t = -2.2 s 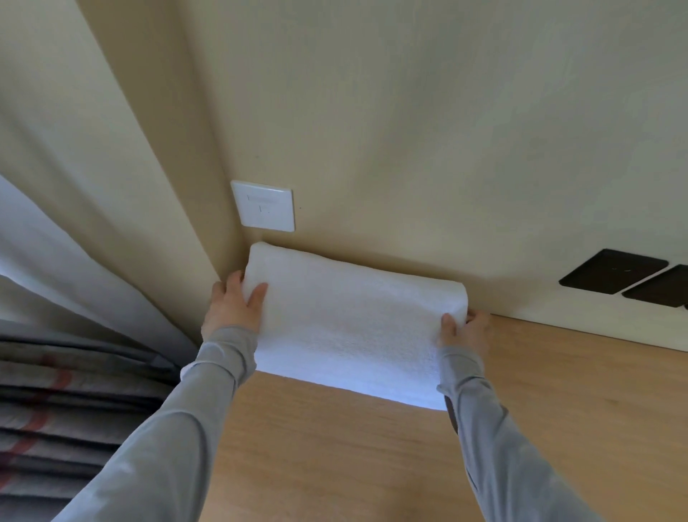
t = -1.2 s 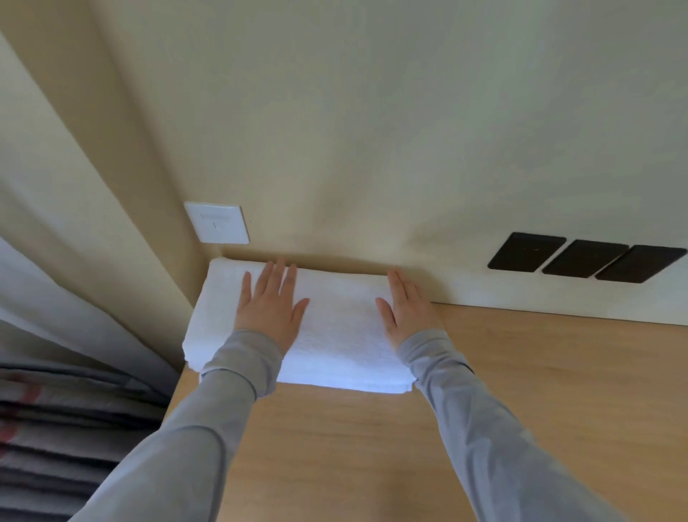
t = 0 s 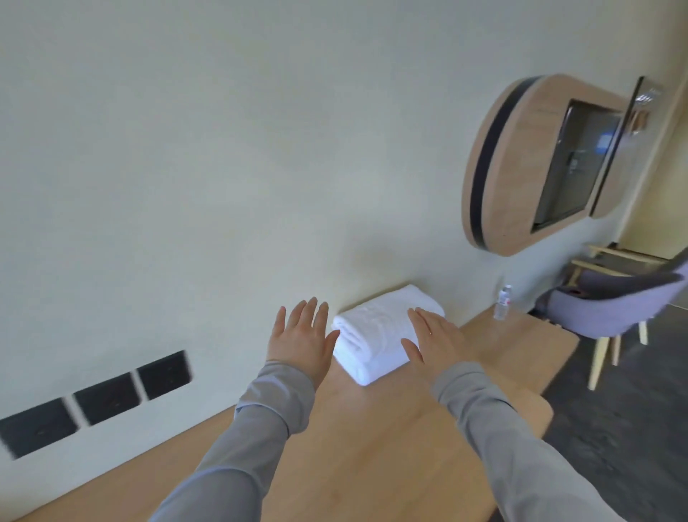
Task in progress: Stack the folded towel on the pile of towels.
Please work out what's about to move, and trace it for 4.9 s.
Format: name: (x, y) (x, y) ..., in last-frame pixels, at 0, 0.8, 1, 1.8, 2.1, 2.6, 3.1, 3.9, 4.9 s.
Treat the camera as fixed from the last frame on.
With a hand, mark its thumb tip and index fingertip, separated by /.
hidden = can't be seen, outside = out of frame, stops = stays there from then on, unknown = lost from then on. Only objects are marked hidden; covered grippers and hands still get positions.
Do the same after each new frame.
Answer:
folded white towel with embossed letters: (385, 323) (385, 323) (385, 323) (385, 323) (388, 319) (391, 311) (339, 317) hidden outside
left hand: (334, 324)/(323, 293) (376, 274)/(363, 258) (373, 288)/(359, 276) (387, 333)/(394, 347) (376, 322)/(377, 335) (374, 313)/(376, 323) (331, 326)/(323, 341) unknown
right hand: (403, 334)/(410, 303) (422, 271)/(421, 254) (418, 279)/(415, 264) (425, 319)/(426, 335) (419, 304)/(417, 319) (418, 293)/(417, 297) (376, 289)/(369, 294) outside unknown

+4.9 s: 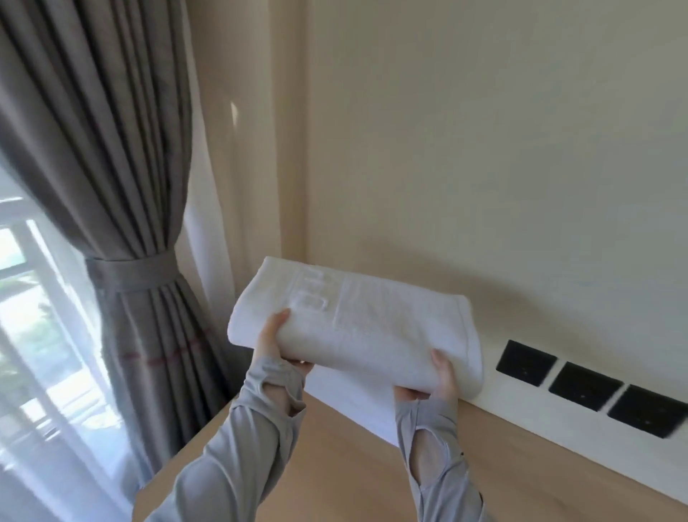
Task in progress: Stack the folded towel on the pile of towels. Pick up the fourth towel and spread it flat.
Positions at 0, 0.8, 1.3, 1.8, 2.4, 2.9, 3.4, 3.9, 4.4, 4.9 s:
folded white towel with embossed letters: (358, 326) (353, 337) (350, 341) (357, 330) (357, 345) (357, 345) (357, 345) (357, 345) (357, 345) hidden

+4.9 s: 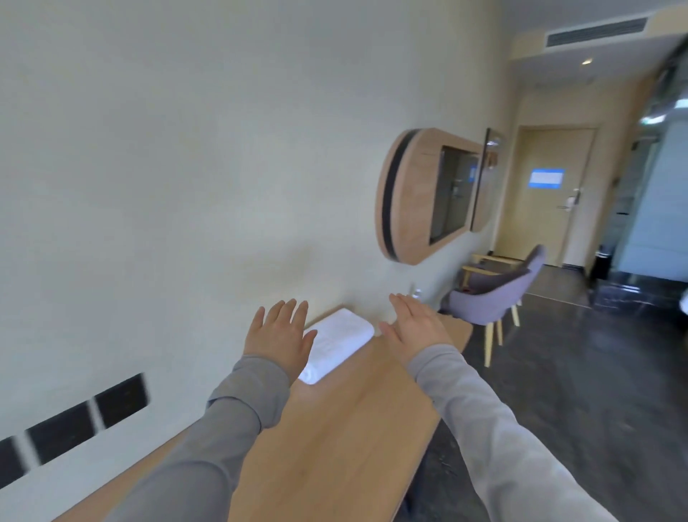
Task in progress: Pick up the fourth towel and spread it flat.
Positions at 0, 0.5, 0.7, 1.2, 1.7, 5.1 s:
folded white towel with embossed letters: (332, 343) (332, 343) (332, 343) (332, 343) (332, 343) outside
left hand: (312, 323)/(304, 292) (341, 279)/(334, 261) (335, 271)/(328, 254) (339, 264)/(329, 249) (339, 279)/(327, 266) outside
right hand: (381, 319)/(391, 291) (395, 281)/(401, 261) (384, 272)/(389, 254) (382, 261)/(381, 247) (375, 274)/(370, 262) (175, 458)/(181, 464)

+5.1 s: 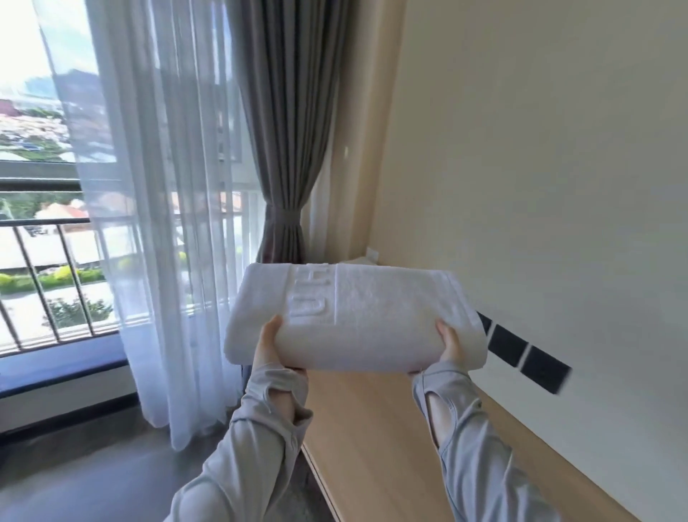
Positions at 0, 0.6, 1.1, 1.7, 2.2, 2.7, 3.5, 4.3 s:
folded white towel with embossed letters: (356, 317) (317, 252) (352, 235) (373, 233) (375, 261) stops
left hand: (287, 310)/(291, 321) (272, 240)/(276, 250) (319, 219)/(319, 231) (354, 224)/(356, 233) (354, 249)/(358, 257) (360, 239)/(357, 257) (372, 245)/(379, 235) (373, 253)/(382, 245)

